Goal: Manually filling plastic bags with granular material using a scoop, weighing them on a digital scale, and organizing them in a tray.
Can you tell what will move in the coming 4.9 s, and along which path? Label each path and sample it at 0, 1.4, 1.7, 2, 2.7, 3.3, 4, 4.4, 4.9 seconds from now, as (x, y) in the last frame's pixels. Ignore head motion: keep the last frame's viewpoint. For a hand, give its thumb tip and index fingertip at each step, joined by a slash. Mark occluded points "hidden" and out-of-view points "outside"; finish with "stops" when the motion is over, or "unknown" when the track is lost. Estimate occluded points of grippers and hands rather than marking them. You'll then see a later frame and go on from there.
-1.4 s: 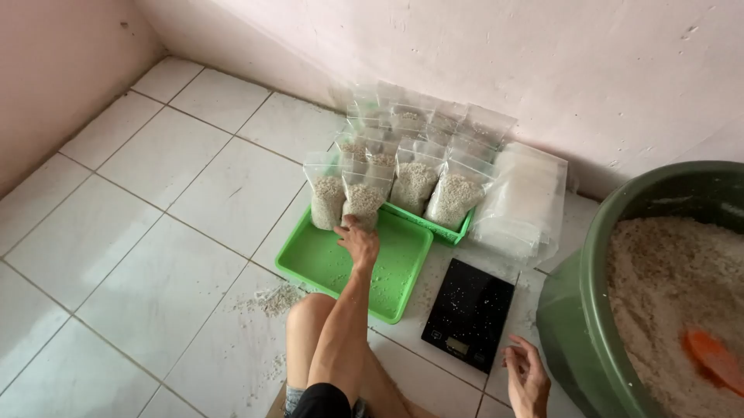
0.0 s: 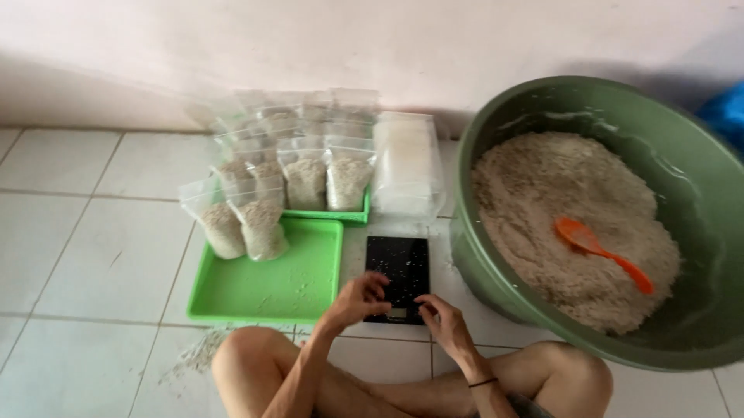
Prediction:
clear plastic zip bag: hidden (401, 233) (407, 281) (408, 288) stops
left hand: (390, 308)/(387, 286) (408, 287)/(371, 235) (419, 326)/(389, 251) (418, 329)/(395, 252) (419, 326)/(405, 260) (418, 326)/(398, 256) (407, 314)/(397, 249) (405, 301)/(396, 256) (408, 306)/(395, 250)
right hand: (421, 310)/(415, 302) (404, 264)/(404, 255) (406, 290)/(404, 294) (418, 275)/(408, 272) (404, 297)/(400, 284) (413, 286)/(408, 277) (425, 285)/(406, 272) (427, 285)/(406, 269) (429, 285)/(409, 266)

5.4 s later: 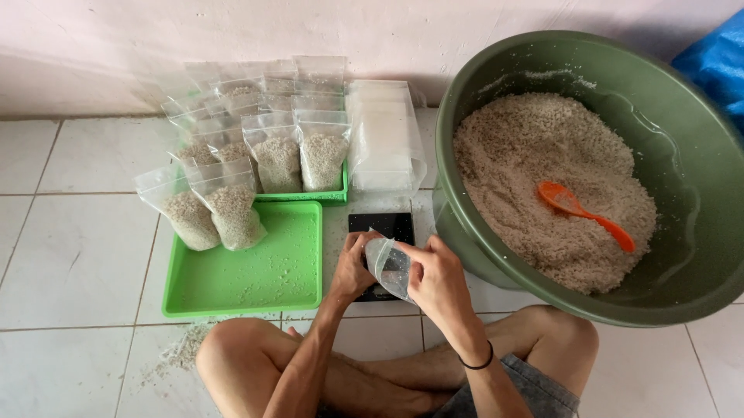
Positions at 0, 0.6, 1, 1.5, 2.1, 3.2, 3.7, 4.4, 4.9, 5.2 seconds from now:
left hand: (393, 271)/(381, 235) (384, 275)/(370, 230) (383, 263)/(374, 255) (396, 279)/(377, 232) (390, 274)/(375, 231) (385, 268)/(380, 226) (382, 269)/(380, 259) (390, 276)/(382, 253) (384, 277)/(376, 263) (379, 267)/(382, 248)

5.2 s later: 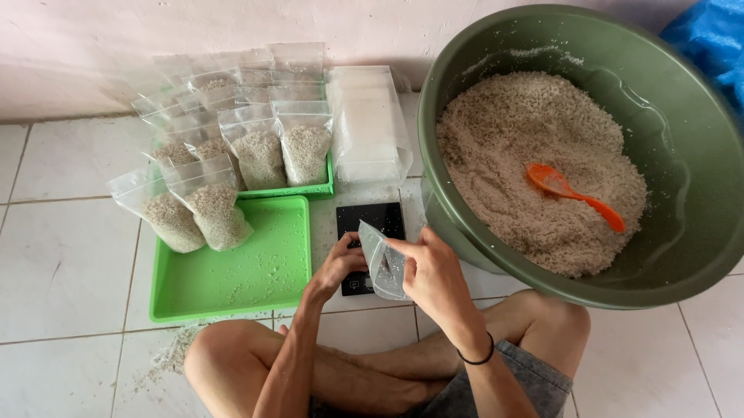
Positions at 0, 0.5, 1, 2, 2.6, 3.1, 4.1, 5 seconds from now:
clear plastic zip bag: (382, 261) (382, 268) (382, 268) (375, 260) (381, 257) (475, 165) (551, 166) (555, 163)
left hand: (366, 261)/(370, 241) (358, 241)/(363, 239) (353, 240)/(365, 241) (394, 288)/(374, 232) (407, 278)/(384, 232) (556, 217)/(507, 111) (585, 209)/(548, 135) (583, 209)/(546, 132)
right hand: (415, 261)/(384, 240) (412, 263)/(381, 246) (415, 264)/(382, 249) (378, 291)/(386, 221) (378, 292)/(361, 230) (453, 235)/(467, 149) (607, 206)/(611, 207) (598, 201)/(622, 218)

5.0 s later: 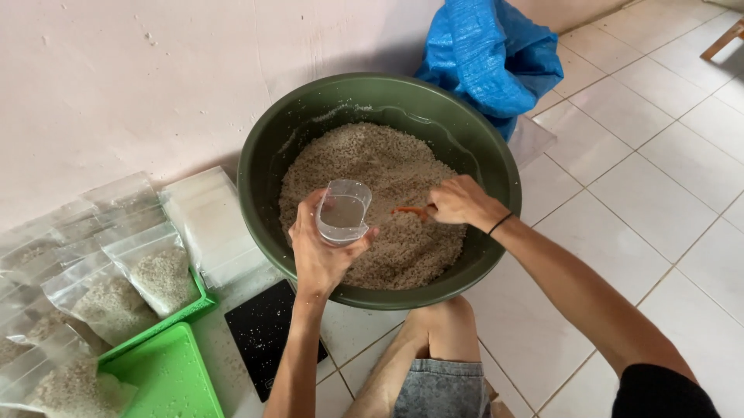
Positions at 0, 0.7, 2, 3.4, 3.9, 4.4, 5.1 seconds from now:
orange plastic scoop: (412, 211) (422, 177) (367, 199) (420, 202) (398, 168) (372, 190) (369, 186)
right hand: (425, 210)/(447, 215) (442, 169)/(457, 191) (394, 205)/(388, 195) (439, 202)/(438, 220) (430, 162)/(426, 178) (398, 191)/(408, 207) (414, 193)/(405, 186)

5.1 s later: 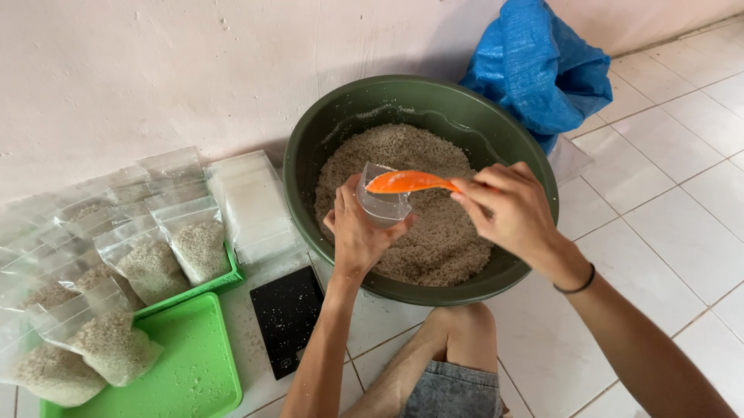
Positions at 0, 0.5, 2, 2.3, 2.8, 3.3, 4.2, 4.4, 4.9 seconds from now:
orange plastic scoop: (416, 181) (474, 190) (420, 178) (415, 182) (412, 175) (482, 165) (448, 210) (452, 179) (422, 174)
right hand: (459, 193)/(451, 185) (494, 196)/(500, 206) (448, 186)/(445, 191) (441, 195)/(443, 198) (451, 195)/(448, 193) (501, 179)/(503, 180) (467, 209)/(484, 221) (480, 181)/(470, 189) (455, 184)/(448, 180)

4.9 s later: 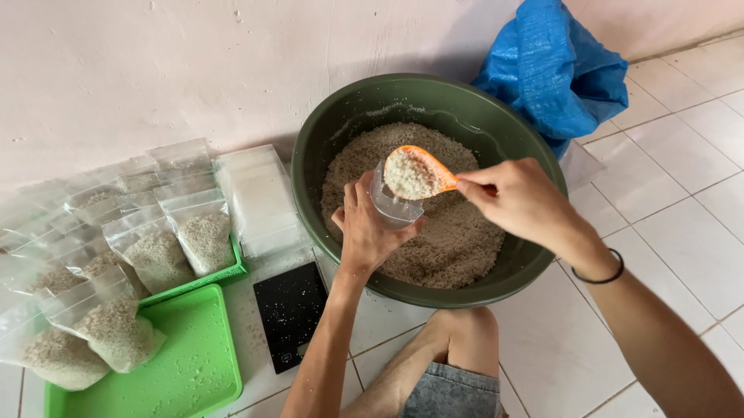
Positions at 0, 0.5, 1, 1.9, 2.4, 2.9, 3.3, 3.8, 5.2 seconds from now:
orange plastic scoop: (432, 175) (419, 178) (470, 160) (451, 219) (453, 163) (425, 180) (422, 179) (473, 145) (451, 165)
right hand: (466, 186)/(459, 181) (452, 207)/(445, 193) (489, 174)/(489, 169) (470, 218)/(483, 227) (490, 167)/(481, 166) (451, 195)/(451, 194) (454, 203)/(445, 187) (494, 163)/(492, 156) (487, 172)/(477, 170)

